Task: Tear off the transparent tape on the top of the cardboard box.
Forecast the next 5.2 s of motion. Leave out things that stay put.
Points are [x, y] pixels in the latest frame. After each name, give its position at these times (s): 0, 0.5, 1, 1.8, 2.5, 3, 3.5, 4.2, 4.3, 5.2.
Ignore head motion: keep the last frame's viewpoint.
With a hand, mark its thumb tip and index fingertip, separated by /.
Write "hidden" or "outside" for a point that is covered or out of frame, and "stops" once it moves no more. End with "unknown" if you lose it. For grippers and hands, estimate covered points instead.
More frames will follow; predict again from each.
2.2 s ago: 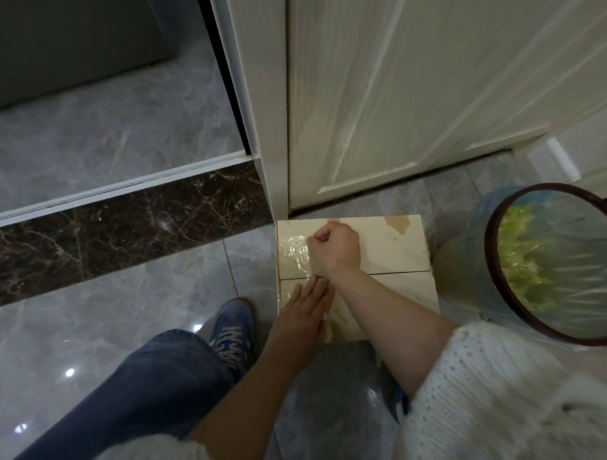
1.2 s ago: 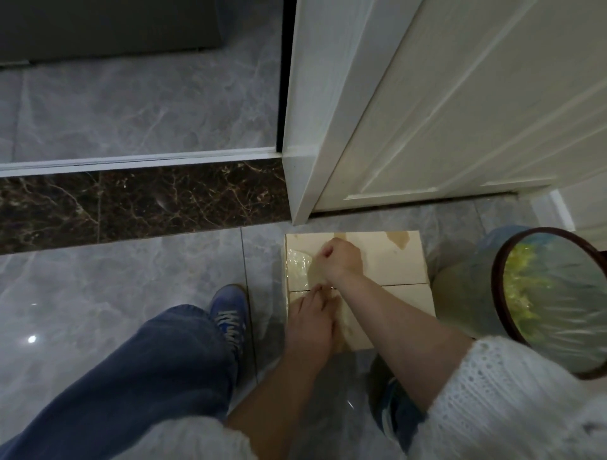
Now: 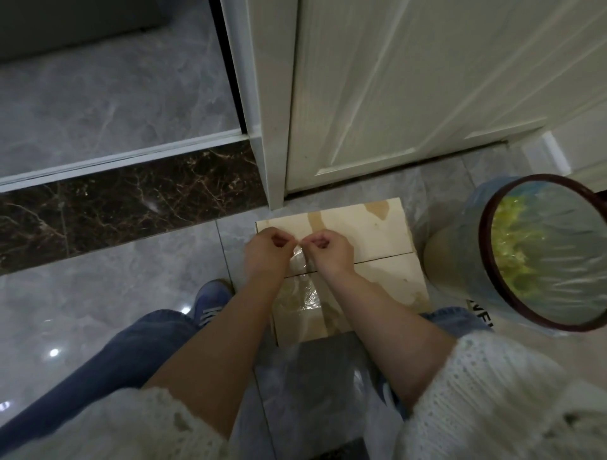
transparent tape piece: [298, 252] [297, 251] [283, 247] [275, 243] [275, 245] [276, 246] [275, 252] [277, 244] [278, 245] [275, 239]
left hand: [293, 242]/[292, 239] [280, 252]/[291, 246] [255, 254]/[257, 243] [262, 241]/[260, 240] [293, 282]/[271, 277] [294, 283]/[272, 277] [292, 284]/[274, 278] [287, 256]/[272, 254] stops
right hand: [302, 243]/[303, 243] [309, 239]/[306, 240] [313, 238]/[311, 238] [283, 250]/[287, 251] [283, 245]/[291, 249] [284, 247]/[290, 245] [277, 243]/[286, 243] [293, 239]/[281, 243] [294, 238]/[283, 243] [281, 230]/[280, 232]

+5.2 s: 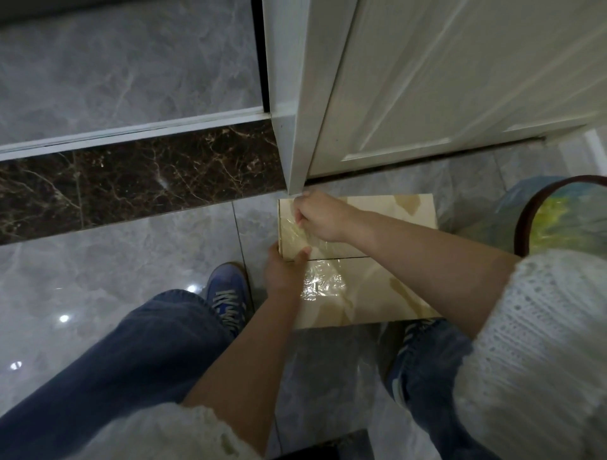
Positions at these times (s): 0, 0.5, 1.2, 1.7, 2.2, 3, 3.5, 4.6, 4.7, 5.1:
transparent tape piece: [295, 226] [296, 226] [297, 222] [296, 228] [289, 229] [289, 226] [246, 189] [412, 219] [474, 192] [602, 268]
left hand: [306, 246]/[288, 242] [306, 246]/[287, 243] [304, 244]/[291, 242] [304, 246]/[300, 248] [303, 248]/[295, 250] [303, 250]/[295, 250] [303, 252]/[293, 250] [307, 264]/[290, 263] [308, 267]/[290, 266] [302, 262]/[283, 262]
right hand: [302, 217]/[300, 219] [304, 215]/[301, 215] [303, 224]/[296, 217] [296, 243]/[298, 224] [287, 231]/[294, 225] [285, 219]/[292, 217] [254, 179]/[265, 179] [420, 238]/[410, 209] [487, 193]/[491, 173] [604, 258]/outside

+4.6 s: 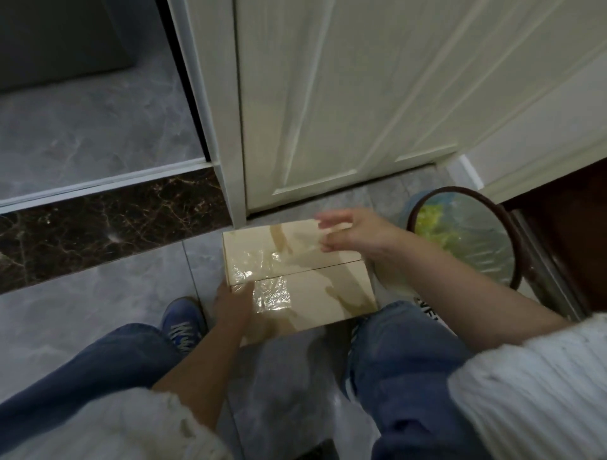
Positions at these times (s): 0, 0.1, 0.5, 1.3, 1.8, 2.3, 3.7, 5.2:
transparent tape piece: [320, 230] [356, 205] [461, 249] [453, 247] [443, 259] [437, 250] hidden hidden
transparent tape piece: [275, 292] [275, 292] [275, 292] [275, 292] [275, 292] [275, 292] [275, 292] [273, 265]
left hand: [251, 284]/[237, 286] [252, 286]/[238, 290] [247, 283]/[232, 287] [250, 273]/[241, 272] [250, 274]/[239, 272] [249, 276]/[240, 271] [255, 278]/[228, 248] [253, 287]/[253, 253]
right hand: [326, 243]/[319, 224] [361, 204]/[365, 191] [462, 242]/[472, 242] [455, 227]/[456, 250] [454, 259]/[447, 252] [435, 244]/[449, 255] [336, 224]/[330, 219] [275, 247]/[273, 247]

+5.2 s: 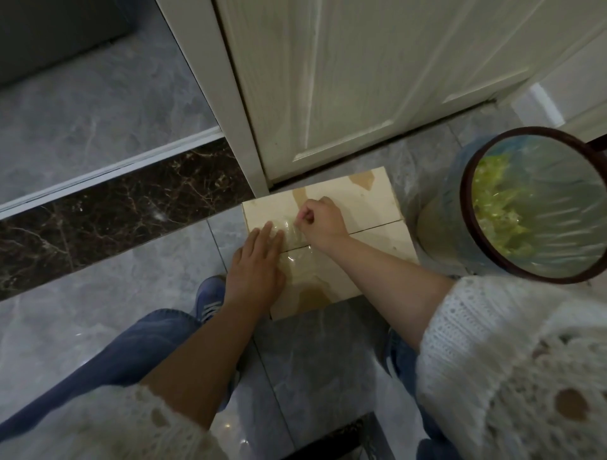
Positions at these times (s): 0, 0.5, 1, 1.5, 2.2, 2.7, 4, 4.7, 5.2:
transparent tape piece: [301, 241] [308, 242] [306, 253] [303, 260] [305, 273] [304, 265] [328, 238] [361, 193] [355, 198]
left hand: [279, 267]/[277, 230] [277, 268]/[278, 231] [274, 270]/[268, 238] [273, 270]/[269, 237] [282, 280]/[269, 237] stops
right hand: [300, 222]/[298, 221] [309, 221]/[308, 222] [297, 245]/[295, 225] [301, 248]/[301, 242] [317, 267]/[315, 270] [312, 253]/[310, 256] [352, 224]/[339, 224] [350, 179]/[351, 183] [367, 200]/[360, 189]

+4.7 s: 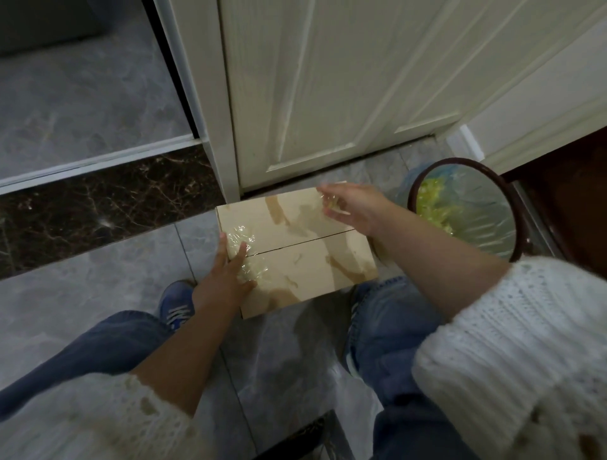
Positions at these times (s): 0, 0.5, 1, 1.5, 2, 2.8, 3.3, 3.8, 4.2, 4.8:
transparent tape piece: [329, 200] [324, 205] [312, 214] [299, 210] [296, 212] [399, 160] [465, 225] [457, 223] hidden hidden
left hand: [253, 280]/[244, 239] [254, 279]/[243, 238] [252, 280]/[243, 238] [252, 278]/[243, 238] [252, 278]/[243, 237] [252, 277]/[241, 236] [254, 279]/[244, 238] [256, 277]/[246, 237] [256, 277]/[241, 237] [251, 276]/[236, 261]
right hand: [320, 189]/[320, 193] [333, 208]/[327, 198] [320, 210]/[320, 207] [316, 214]/[313, 210] [308, 210]/[315, 204] [411, 168]/[412, 165] [483, 223]/[482, 222] [473, 229]/[471, 230] [449, 185]/[451, 179] [273, 233]/[267, 204]

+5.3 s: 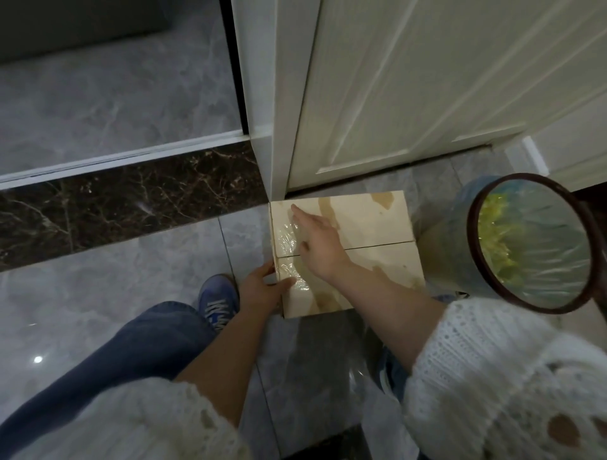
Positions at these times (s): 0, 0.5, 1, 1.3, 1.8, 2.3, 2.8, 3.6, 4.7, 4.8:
transparent tape piece: [289, 255] [289, 255] [289, 255] [288, 255] [289, 254] [290, 255] [294, 259] [295, 265] [292, 273] [291, 273]
left hand: [291, 277]/[282, 260] [292, 275]/[281, 257] [291, 277]/[279, 257] [291, 277]/[278, 257] [292, 277]/[278, 258] [291, 277]/[280, 261] [290, 277]/[279, 259] [275, 266]/[277, 242] stops
right hand: [308, 244]/[296, 207] [310, 243]/[297, 211] [305, 243]/[291, 219] [298, 239]/[288, 220] [300, 230]/[294, 225] [301, 234]/[295, 234] [303, 234]/[301, 235] [305, 257]/[302, 243] [309, 262]/[307, 262] [308, 261]/[305, 262]

